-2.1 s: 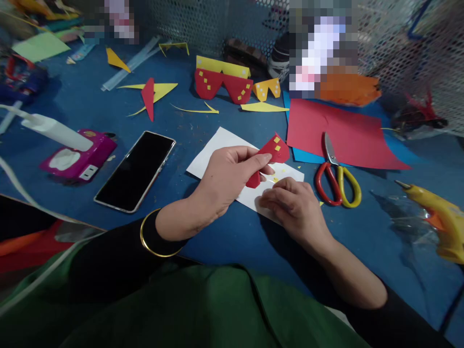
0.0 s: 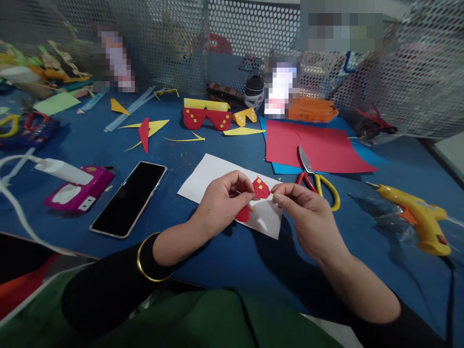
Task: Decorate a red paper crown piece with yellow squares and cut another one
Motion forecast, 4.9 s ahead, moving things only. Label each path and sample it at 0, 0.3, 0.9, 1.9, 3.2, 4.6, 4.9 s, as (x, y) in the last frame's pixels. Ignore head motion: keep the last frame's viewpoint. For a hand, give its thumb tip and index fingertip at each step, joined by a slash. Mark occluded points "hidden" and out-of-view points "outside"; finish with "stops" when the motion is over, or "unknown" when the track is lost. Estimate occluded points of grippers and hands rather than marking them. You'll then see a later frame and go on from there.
left hand: (258, 194)/(253, 194) (261, 199)/(265, 199) (269, 202)/(268, 206) (267, 204)/(268, 208) (267, 200)/(263, 199) (267, 202)/(263, 206) (265, 201)/(262, 204)
right hand: (273, 193)/(275, 199) (276, 192)/(275, 197) (270, 198)/(270, 200) (272, 199)/(273, 203) (278, 197)/(277, 203) (270, 200)/(272, 204) (277, 193)/(283, 190)

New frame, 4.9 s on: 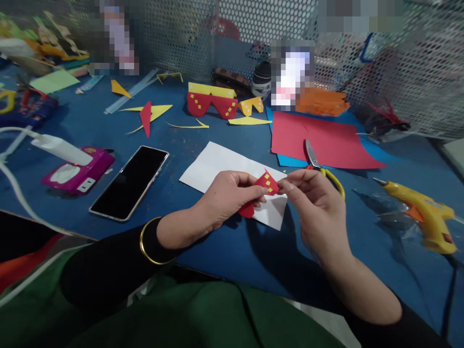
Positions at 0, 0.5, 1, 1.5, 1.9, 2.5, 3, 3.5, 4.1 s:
red paper crown piece: (261, 186) (262, 186) (262, 186) (265, 184) (266, 183) (267, 184) (266, 183) (268, 188) (271, 194)
small yellow paper square: (270, 189) (271, 191) (271, 191) (273, 189) (275, 188) (275, 189) (273, 186) (276, 193) (278, 199)
right hand: (283, 182)/(289, 179) (273, 189)/(280, 182) (272, 190)/(281, 182) (275, 188)/(281, 182) (276, 187)/(283, 180) (275, 188)/(284, 180) (283, 181)/(288, 177) (277, 185)/(283, 177) (293, 178)/(295, 168)

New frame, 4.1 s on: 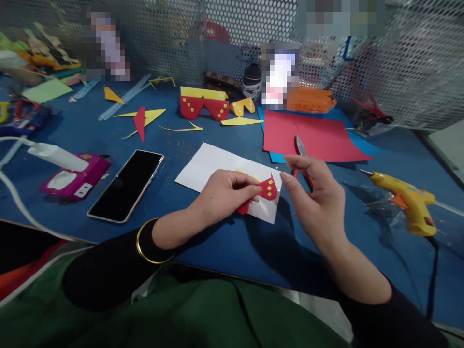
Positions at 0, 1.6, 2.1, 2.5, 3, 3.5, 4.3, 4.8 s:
red paper crown piece: (262, 189) (268, 164) (266, 164) (268, 167) (271, 176) (259, 171) (258, 166) (259, 166)
yellow hot glue gun: (407, 195) (407, 195) (400, 197) (388, 200) hidden (303, 201) (288, 202) (289, 202)
small yellow paper square: (269, 194) (287, 167) (285, 165) (285, 171) (286, 189) hidden hidden hidden
left hand: (264, 189)/(264, 194) (262, 175)/(253, 171) (258, 179)/(254, 169) (254, 178)/(256, 165) (255, 183)/(258, 163) (249, 175)/(254, 158) stops
right hand: (282, 173)/(283, 164) (400, 178)/(405, 188) unknown

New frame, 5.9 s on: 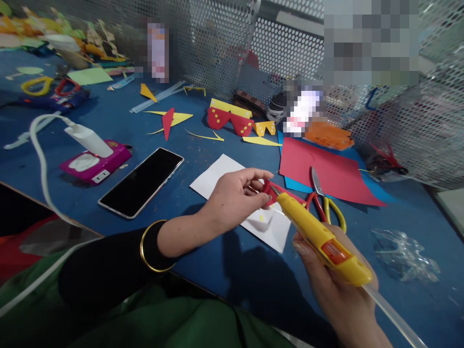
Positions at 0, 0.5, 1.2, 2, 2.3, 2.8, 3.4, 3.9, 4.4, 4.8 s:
yellow hot glue gun: (323, 241) (324, 242) (326, 242) (326, 242) (327, 242) (326, 242) (326, 242) (337, 247) (368, 261) (421, 238)
right hand: (298, 238)/(299, 236) (298, 242)/(301, 236) (297, 242)/(301, 234) (297, 241)/(302, 235) (297, 241)/(302, 236) (298, 239)/(301, 235) (298, 238)/(302, 236) (302, 244)/(307, 240) (324, 258)/(318, 239) (396, 247)/(359, 240)

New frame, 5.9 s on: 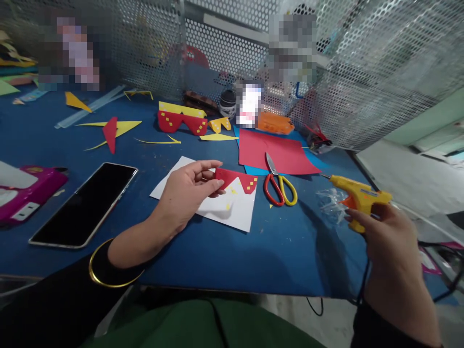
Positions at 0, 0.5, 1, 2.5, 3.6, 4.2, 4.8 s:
red paper crown piece: (236, 178) (232, 172) (230, 168) (229, 167) (235, 177) (235, 178) (236, 181)
yellow hot glue gun: (362, 196) (335, 202) stops
small yellow paper square: (248, 188) (244, 182) (243, 177) (241, 175) (245, 186) hidden hidden
small yellow paper square: hidden (224, 208) (224, 208) (226, 206) (231, 200) (228, 192) (230, 194)
left hand: (227, 180)/(222, 164) (221, 177)/(218, 161) (218, 173)/(215, 157) (216, 173)/(214, 157) (224, 182)/(221, 167) (228, 187)/(225, 170) (231, 192)/(230, 174)
right hand: (345, 201)/(353, 205) (344, 198)/(370, 211) unknown

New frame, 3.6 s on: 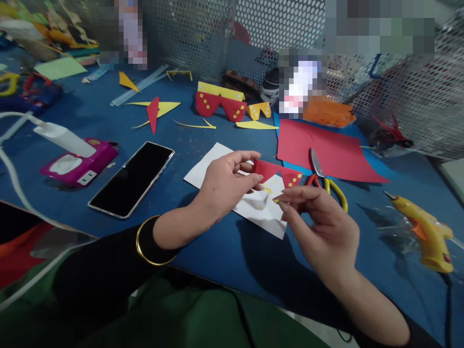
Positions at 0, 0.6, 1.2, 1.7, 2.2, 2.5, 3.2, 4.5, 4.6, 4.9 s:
red paper crown piece: (278, 172) (279, 173) (279, 177) (280, 177) (285, 177) (285, 177) (279, 187) (285, 194) (285, 194) (279, 192)
small yellow paper square: (276, 200) (274, 190) (274, 192) (274, 190) (273, 192) (272, 192) (280, 191) (275, 189) stops
left hand: (264, 176)/(262, 157) (269, 182)/(266, 162) (272, 189)/(271, 167) (271, 190)/(269, 168) (273, 191)/(270, 167) (273, 192)/(271, 168) (271, 191)/(277, 171) (274, 196)/(282, 176) stops
right hand: (284, 203)/(283, 195) (282, 192)/(281, 186) (281, 192)/(284, 185) (279, 192)/(282, 189) (278, 194)/(276, 196) (277, 194)/(275, 197) (289, 192)/(285, 196) (283, 189)/(284, 197) (282, 189)/(284, 197) (287, 189)/(289, 187)

